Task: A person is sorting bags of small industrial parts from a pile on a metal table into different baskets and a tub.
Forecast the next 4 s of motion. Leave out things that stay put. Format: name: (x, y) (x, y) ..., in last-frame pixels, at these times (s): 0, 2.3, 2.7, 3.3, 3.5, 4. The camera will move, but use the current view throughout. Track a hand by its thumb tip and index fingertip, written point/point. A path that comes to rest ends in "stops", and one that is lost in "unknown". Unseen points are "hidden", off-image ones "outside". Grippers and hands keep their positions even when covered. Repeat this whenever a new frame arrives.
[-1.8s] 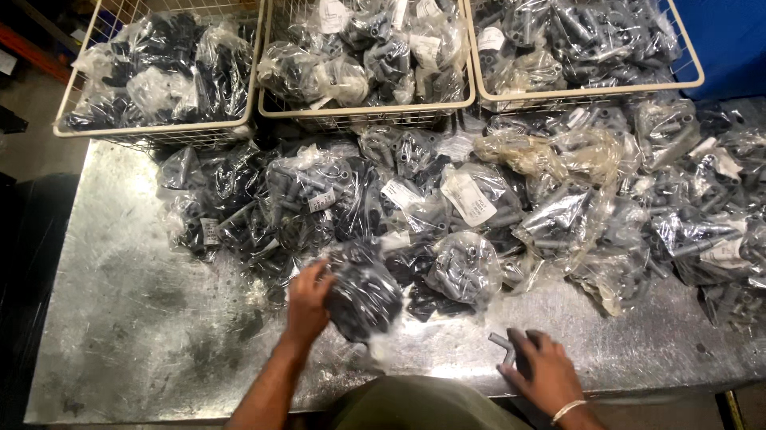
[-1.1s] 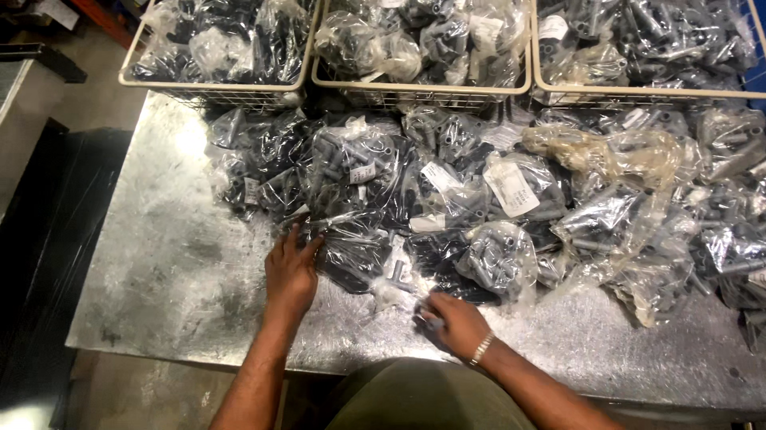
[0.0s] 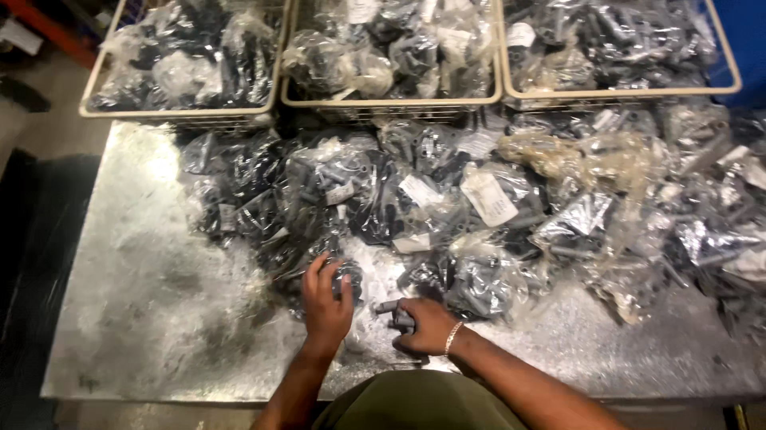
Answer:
small bunch of gray tube parts: (397, 317) outside hidden hidden hidden hidden
clear bag of gray tubes: (572, 229) hidden hidden (546, 253) (504, 256) (483, 280)
right hand: (401, 342)/(401, 320) outside outside (518, 276)/(545, 241) (501, 272)/(510, 250) (521, 284)/(510, 266)

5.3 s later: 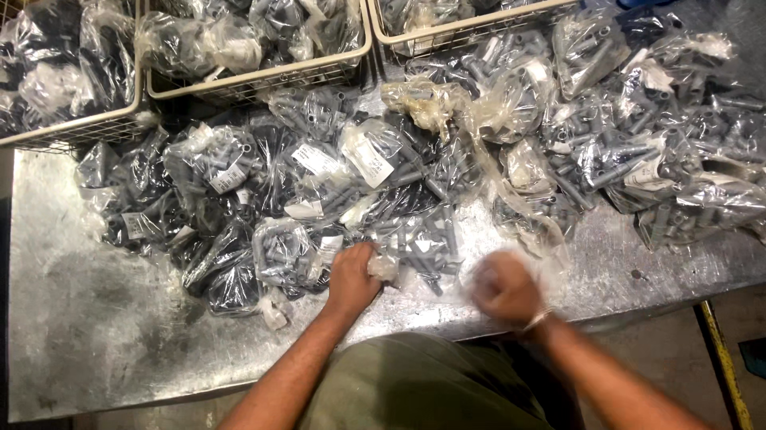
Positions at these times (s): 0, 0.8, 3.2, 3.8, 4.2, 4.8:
clear bag of gray tubes: (425, 245) (426, 229) hidden hidden hidden hidden
labeled bag of short gray tubes: hidden hidden hidden hidden (691, 205) (642, 210)
left hand: (375, 273)/(377, 258) (402, 283)/(384, 233) unknown
right hand: (475, 275)/(484, 254) (457, 226)/(452, 224) outside outside outside (624, 237)/(657, 215)

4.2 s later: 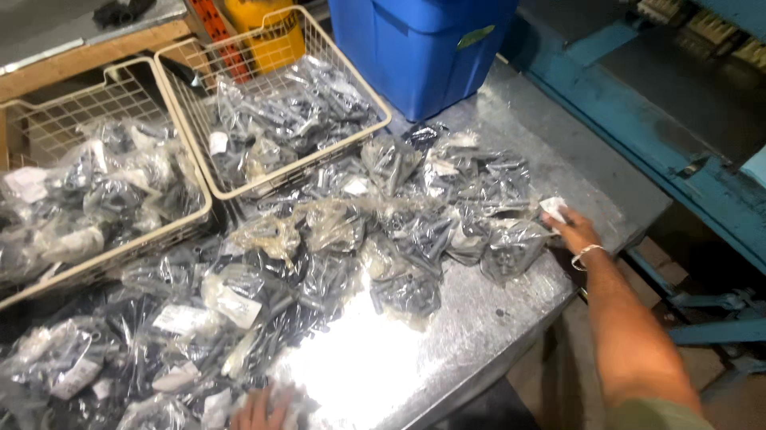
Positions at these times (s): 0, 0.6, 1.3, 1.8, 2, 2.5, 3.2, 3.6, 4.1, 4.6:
labeled bag of short gray tubes: (517, 242) (486, 258) (246, 332) (186, 335) (167, 336) (168, 326) (183, 336) (150, 336) (75, 339) (70, 391)
large knotted bag of black parts: hidden hidden (464, 310) (480, 292) (473, 294) (482, 291) (480, 290) (436, 330) (178, 258) (158, 285)
right hand: (546, 214)/(559, 208) (482, 285)/(498, 258) (286, 387)/(281, 346) (494, 260)/(501, 248) (481, 292)/(498, 269) (493, 315)/(522, 273) (508, 302)/(515, 280) (427, 303)/(429, 307) (266, 246)/(254, 237) (540, 211)/(545, 203)

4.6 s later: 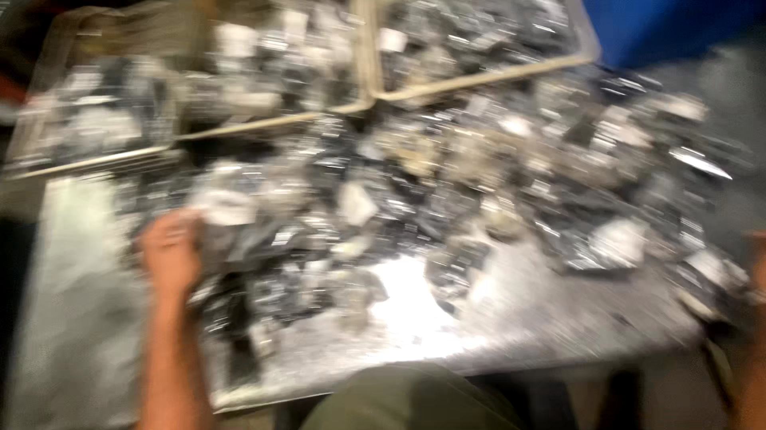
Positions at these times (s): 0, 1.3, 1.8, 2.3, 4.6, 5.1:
labeled bag of short gray tubes: (233, 221) (364, 241) (386, 291) (405, 289) outside hidden
labeled bag of long gray tubes: (598, 239) (511, 263) stops
left hand: (196, 217)/(198, 213) (342, 230)/(345, 219) (394, 256)/(393, 247) (395, 250)/(404, 235) unknown
right hand: (732, 228)/(744, 222) (459, 286)/(501, 249) (384, 280)/(375, 252) (414, 256)/(412, 247) outside outside

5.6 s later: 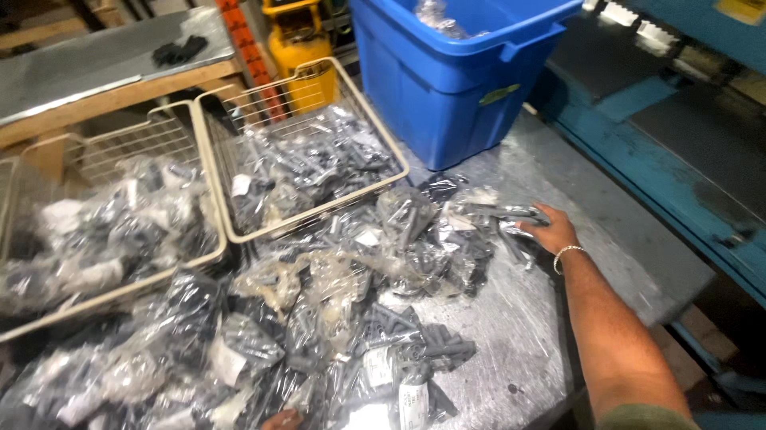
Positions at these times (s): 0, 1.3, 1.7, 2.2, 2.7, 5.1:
clear bag of long gray tubes: (517, 229) (504, 242) (496, 237) (467, 256) outside hidden
left hand: outside/(303, 420) (332, 397)/(330, 364) outside outside outside/(232, 404) unknown
right hand: (520, 223)/(535, 203) (503, 253)/(498, 249) (500, 240)/(527, 229) (473, 266)/(497, 248) (288, 394)/(280, 392) (280, 216)/(279, 205)

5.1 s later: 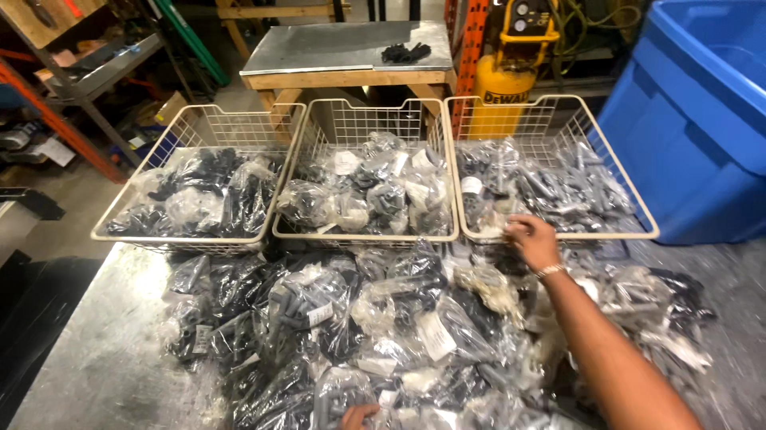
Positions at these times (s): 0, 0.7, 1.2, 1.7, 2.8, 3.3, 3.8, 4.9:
yellowed bag of gray parts: (485, 284) (490, 288) (502, 260) (463, 309) (578, 204) (536, 151) hidden hidden
cloudy crumpled bag of gray parts: hidden hidden hidden hidden (533, 335) (533, 335) (533, 335) (551, 309)
right hand: (505, 229)/(507, 219) (482, 303)/(489, 261) (508, 266)/(509, 261) (486, 310)/(462, 299) (580, 205)/(578, 203) (578, 130)/(574, 140) (557, 232)/(556, 228) (571, 320)/(569, 307)

